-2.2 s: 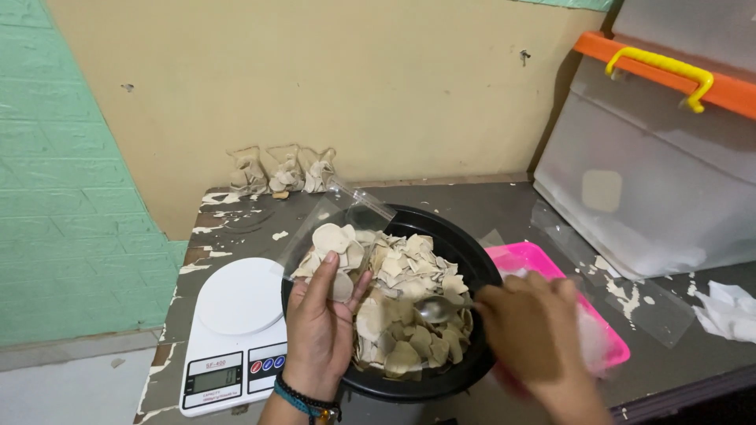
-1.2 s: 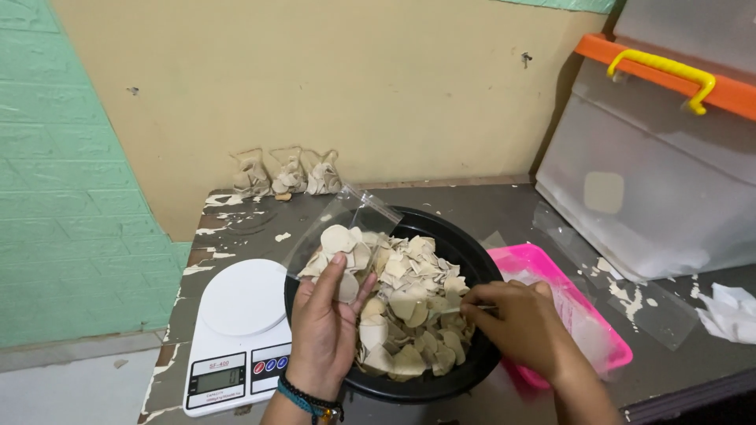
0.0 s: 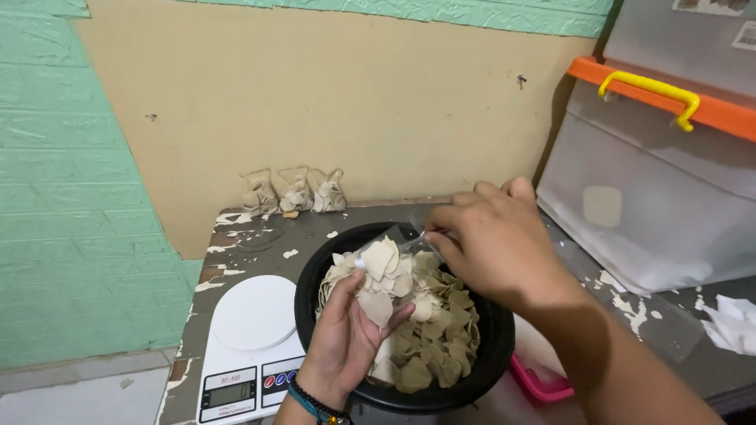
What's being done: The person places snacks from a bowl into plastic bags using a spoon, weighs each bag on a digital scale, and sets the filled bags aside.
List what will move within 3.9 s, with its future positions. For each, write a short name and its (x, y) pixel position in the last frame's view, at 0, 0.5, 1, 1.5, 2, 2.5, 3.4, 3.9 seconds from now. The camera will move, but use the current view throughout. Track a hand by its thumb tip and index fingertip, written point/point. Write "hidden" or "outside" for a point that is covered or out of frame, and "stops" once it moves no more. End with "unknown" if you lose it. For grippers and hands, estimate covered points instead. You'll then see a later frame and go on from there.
clear plastic bag of crackers: (385, 269) (375, 262) (369, 259) (295, 270) (238, 296) (251, 299) stops
metal spoon: (416, 242) (480, 249) (447, 310) stops
left hand: (364, 271)/(381, 259) (357, 273)/(377, 263) (376, 283)/(372, 257) (298, 302)/(297, 274) (239, 299)/(234, 292) (258, 303)/(238, 296) (199, 290)/(177, 286) (234, 284)/(228, 288)
right hand: (426, 235)/(431, 236) (525, 266)/(524, 263) (483, 326)/(480, 322) stops

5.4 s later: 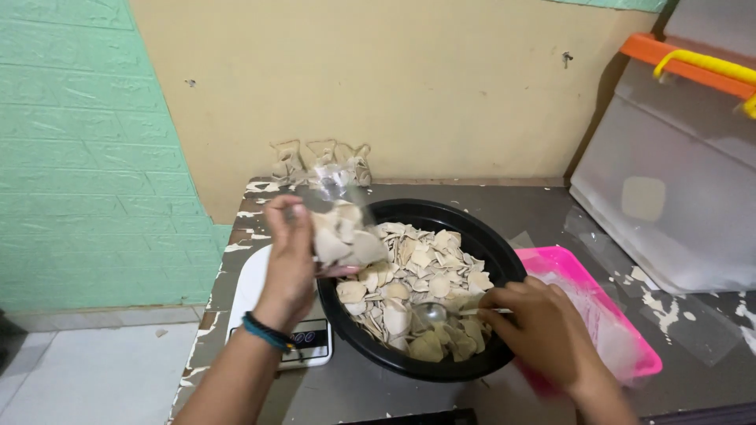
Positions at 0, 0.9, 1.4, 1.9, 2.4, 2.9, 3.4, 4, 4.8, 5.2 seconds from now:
clear plastic bag of crackers: (341, 228) (395, 246) (410, 258) (430, 266) (419, 256) (331, 233) (272, 267) (277, 273) stops
metal spoon: (452, 312) (457, 314) (521, 272) (466, 230) (494, 264) (481, 278) (481, 278) (493, 295) stops
left hand: (301, 206)/(306, 204) (409, 258)/(380, 231) (424, 271)/(401, 242) (441, 294)/(433, 252) (411, 256)/(415, 238) (329, 230)/(320, 219) (260, 258)/(250, 259) (259, 268)/(236, 265) (200, 311)/(179, 303) (207, 305)/(193, 298)
right hand: (479, 313)/(480, 311) (474, 311)/(465, 314) (555, 266)/(548, 273) (490, 227)/(495, 224) (527, 286)/(528, 277) (511, 297)/(512, 294) (514, 297)/(513, 294) (526, 316)/(526, 315) stops

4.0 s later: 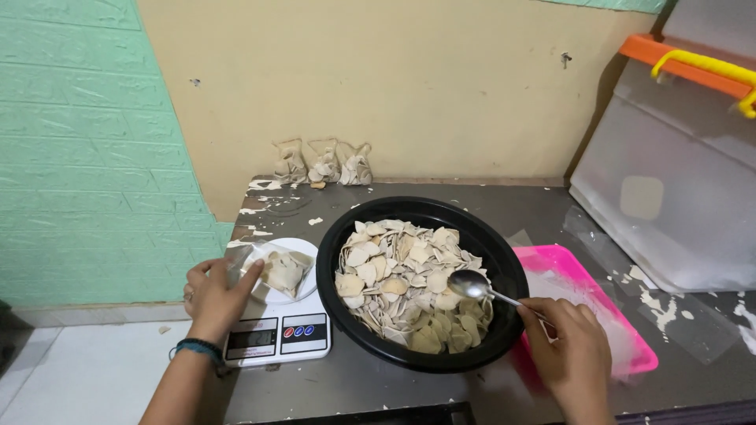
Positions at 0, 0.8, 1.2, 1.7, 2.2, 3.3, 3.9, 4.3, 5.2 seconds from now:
clear plastic bag of crackers: (278, 269) (276, 269) (276, 269) (276, 269) (280, 270) (264, 263) (395, 258) (435, 292) (463, 323)
metal spoon: (489, 292) (490, 290) (490, 290) (490, 291) (492, 291) (490, 291) (439, 293) (439, 297) (440, 307)
left hand: (260, 264)/(237, 261) (201, 305)/(181, 296) (209, 299)/(195, 292) (232, 284)/(227, 284) (252, 275)/(245, 281) (243, 261)/(244, 263) (366, 248)/(367, 245) (414, 282)/(415, 281) (331, 294)/(322, 269)
right hand: (521, 312)/(521, 312) (522, 313)/(520, 310) (522, 314)/(519, 310) (523, 313)/(520, 311) (524, 314)/(521, 311) (521, 314)/(522, 311) (479, 291)/(463, 282) (463, 303)/(462, 302) (497, 319)/(500, 339)

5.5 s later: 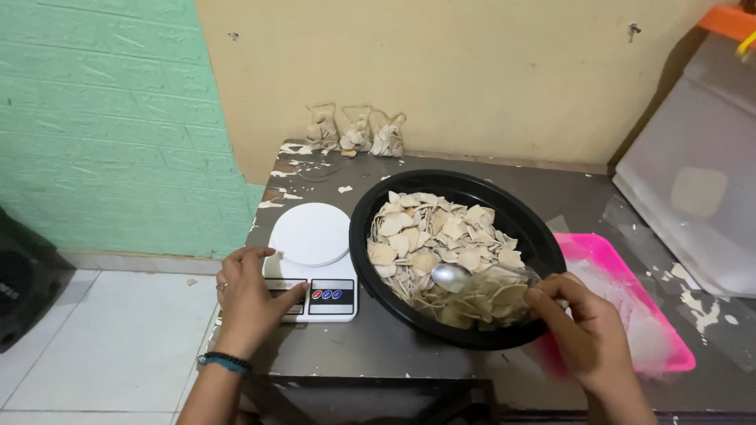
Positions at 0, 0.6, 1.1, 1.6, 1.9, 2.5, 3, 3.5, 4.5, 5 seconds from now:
clear plastic bag of crackers: (494, 295) (496, 296) (498, 295) (498, 296) (493, 287) (492, 250) (473, 234) (432, 210) (432, 218) (430, 216)
metal spoon: (468, 281) (469, 281) (470, 279) (470, 280) (466, 275) (490, 260) (512, 246) (531, 257) (491, 275) (494, 275)
left hand: (305, 289)/(271, 256) (318, 299)/(296, 237) (314, 287)/(278, 212) (323, 299)/(285, 231) (326, 291)/(290, 230) (493, 297)/(479, 252) (460, 261)/(452, 244) (439, 234)/(434, 202) (451, 252)/(442, 203) (441, 235)/(435, 197)
right hand: (535, 294)/(531, 311) (537, 295)/(535, 315) (540, 293)/(535, 311) (539, 293)/(538, 315) (536, 284)/(533, 303) (531, 242)/(533, 268) (543, 245)/(539, 266) (584, 262)/(566, 267) (546, 266)/(527, 280) (546, 267)/(527, 281)

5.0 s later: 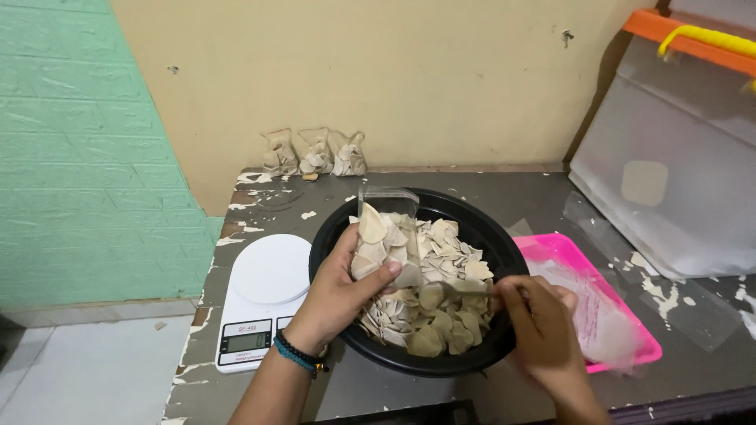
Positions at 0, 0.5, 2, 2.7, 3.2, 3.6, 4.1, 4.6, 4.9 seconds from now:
clear plastic bag of crackers: (385, 243) (388, 245) (385, 244) (375, 238) (399, 255) (406, 265) (407, 265) (417, 263) (415, 268)
metal spoon: (458, 294) (475, 301) (450, 285) (450, 290) (491, 269) (479, 242) (460, 263) (468, 261) (494, 262)
left hand: (396, 264)/(389, 223) (404, 275)/(393, 229) (405, 274)/(386, 234) (394, 260)/(378, 223) (413, 285)/(402, 235) (421, 305)/(420, 248) (421, 301)/(425, 246) (417, 298)/(424, 250) (415, 296)/(423, 251)
right hand: (506, 282)/(491, 297) (525, 283)/(510, 303) (487, 284)/(470, 292) (497, 288)/(478, 298) (565, 274)/(541, 282) (568, 236)/(538, 254) (546, 290)/(522, 291) (546, 309)/(522, 305) (583, 305)/(565, 308)

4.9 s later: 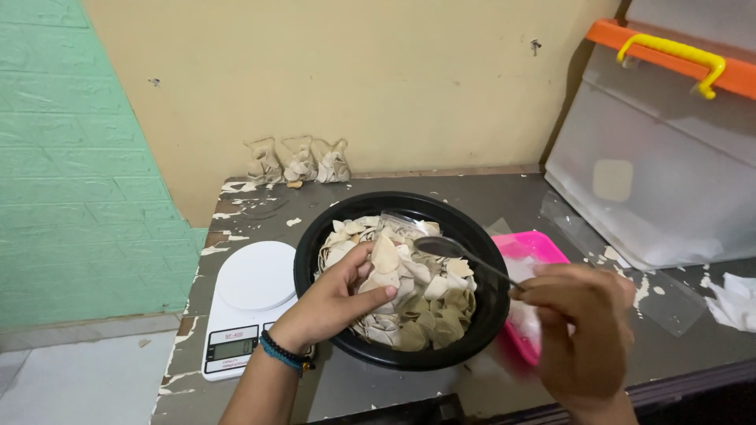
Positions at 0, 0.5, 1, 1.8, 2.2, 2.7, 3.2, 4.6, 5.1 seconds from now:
clear plastic bag of crackers: (395, 264) (267, 231) (243, 259) (248, 269) (248, 269) (248, 269) (243, 265) (236, 197) (241, 193)
metal spoon: (465, 254) (473, 285) (473, 293) (467, 299) (465, 300) (463, 300) (464, 298) hidden hidden
left hand: (395, 290)/(402, 248) (271, 247)/(257, 222) (250, 261)/(215, 246) (207, 277)/(193, 271) (177, 299)/(163, 292) (205, 284)/(202, 293) (215, 268)/(216, 274) (227, 187)/(230, 184) (226, 186)/(215, 171)
right hand: (546, 289)/(531, 293) (537, 286)/(523, 292) (522, 300)/(510, 306) (518, 310)/(506, 317) stops

